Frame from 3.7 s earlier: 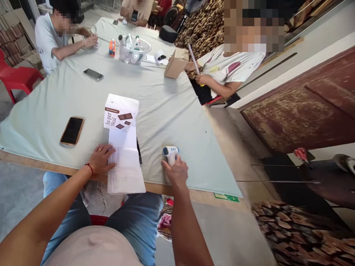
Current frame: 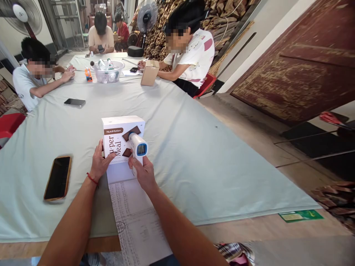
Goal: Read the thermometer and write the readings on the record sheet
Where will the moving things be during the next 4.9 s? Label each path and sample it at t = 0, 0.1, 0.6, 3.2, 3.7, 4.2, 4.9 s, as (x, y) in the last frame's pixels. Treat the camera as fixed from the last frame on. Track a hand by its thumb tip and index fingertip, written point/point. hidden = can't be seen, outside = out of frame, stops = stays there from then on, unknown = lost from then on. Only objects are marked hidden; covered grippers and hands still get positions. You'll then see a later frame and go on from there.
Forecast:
white and blue infrared thermometer: (139, 149) (138, 149) (137, 149) (148, 166) stops
white Super Meal box: (122, 138) (122, 138) (121, 138) hidden (95, 132) (89, 131) (84, 132)
black pen: hidden hidden hidden (153, 174) (140, 154) (132, 143) (129, 142)
paper record sheets: (136, 214) (136, 214) (136, 214) (136, 214) (136, 214) (138, 201) (139, 199)
right hand: (131, 157)/(130, 162) (131, 157)/(131, 162) (130, 158)/(130, 162) (152, 169)/(154, 163) (136, 154)/(141, 152) (127, 151)/(130, 142) (127, 149)/(130, 141)

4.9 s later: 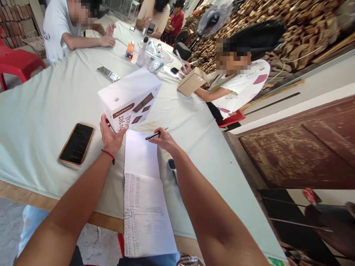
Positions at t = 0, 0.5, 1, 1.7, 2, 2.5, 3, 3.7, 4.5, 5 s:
white Super Meal box: (130, 101) (127, 95) (144, 110) (164, 128) stops
black pen: (156, 134) (169, 121) (168, 152) (165, 157) (195, 172) (166, 181) (162, 182) stops
paper record sheets: (146, 191) (142, 163) (142, 172) stops
right hand: (149, 140)/(155, 134) (160, 120)/(170, 120) (160, 149)/(167, 148) (159, 151)/(162, 151) (189, 158)/(187, 147) (144, 171)/(145, 172) (141, 174)/(142, 176) stops

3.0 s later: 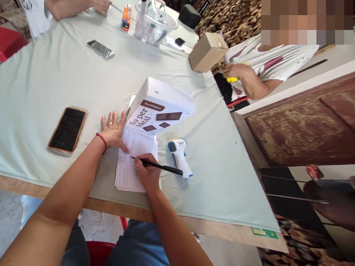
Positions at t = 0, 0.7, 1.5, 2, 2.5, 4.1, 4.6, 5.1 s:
black pen: (158, 166) (156, 166) (157, 166) (159, 166) (159, 167) hidden (165, 165) (164, 164)

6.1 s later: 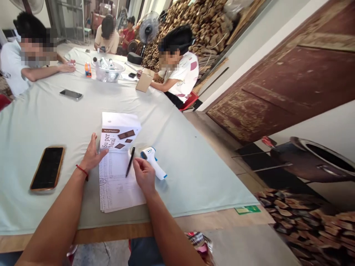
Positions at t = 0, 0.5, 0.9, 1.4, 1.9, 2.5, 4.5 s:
white and blue infrared thermometer: (153, 161) (148, 150) (145, 143) (135, 143) (133, 141) (132, 140) (153, 149)
white Super Meal box: (119, 132) (119, 132) (119, 129) (118, 125) (120, 125) (120, 127) (121, 129)
right hand: (136, 159)/(134, 158) (146, 156)/(147, 153) (136, 147)/(137, 149) (128, 150)/(125, 151) (127, 149)/(124, 152) (125, 149)/(124, 152) (145, 151)/(147, 157)

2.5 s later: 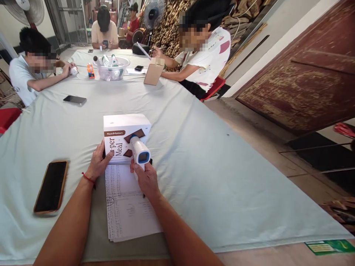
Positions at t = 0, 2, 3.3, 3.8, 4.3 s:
white and blue infrared thermometer: (140, 153) (169, 162) (158, 176) stops
white Super Meal box: (125, 138) (126, 139) hidden (132, 137) (132, 137)
black pen: (144, 195) (144, 195) (159, 191) (130, 203) (131, 205)
left hand: (112, 151)/(111, 145) (117, 158)/(109, 141) unknown
right hand: (133, 164)/(132, 167) (159, 166)/(162, 171) (153, 185)/(159, 189) (133, 201)/(134, 203) (132, 203)/(132, 206)

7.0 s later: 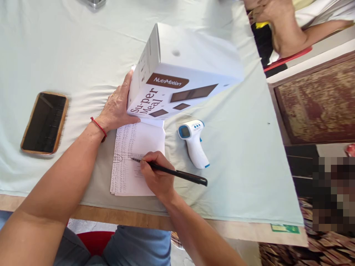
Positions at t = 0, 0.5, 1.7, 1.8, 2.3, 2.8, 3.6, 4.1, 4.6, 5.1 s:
white and blue infrared thermometer: (194, 142) (194, 142) (192, 131) (193, 128) (183, 108) (180, 104) (191, 104) (215, 100) stops
white Super Meal box: (179, 72) (179, 72) (165, 62) (164, 61) (159, 64) (162, 59) (165, 53) (162, 55) stops
black pen: (170, 171) (173, 170) (154, 161) stops
right hand: (142, 163)/(144, 165) (144, 161)/(146, 164) (181, 137)/(191, 133) (183, 134)/(188, 134) (160, 115)/(151, 125) (157, 115)/(149, 125) (159, 112)/(152, 125) (172, 112)/(165, 124) stops

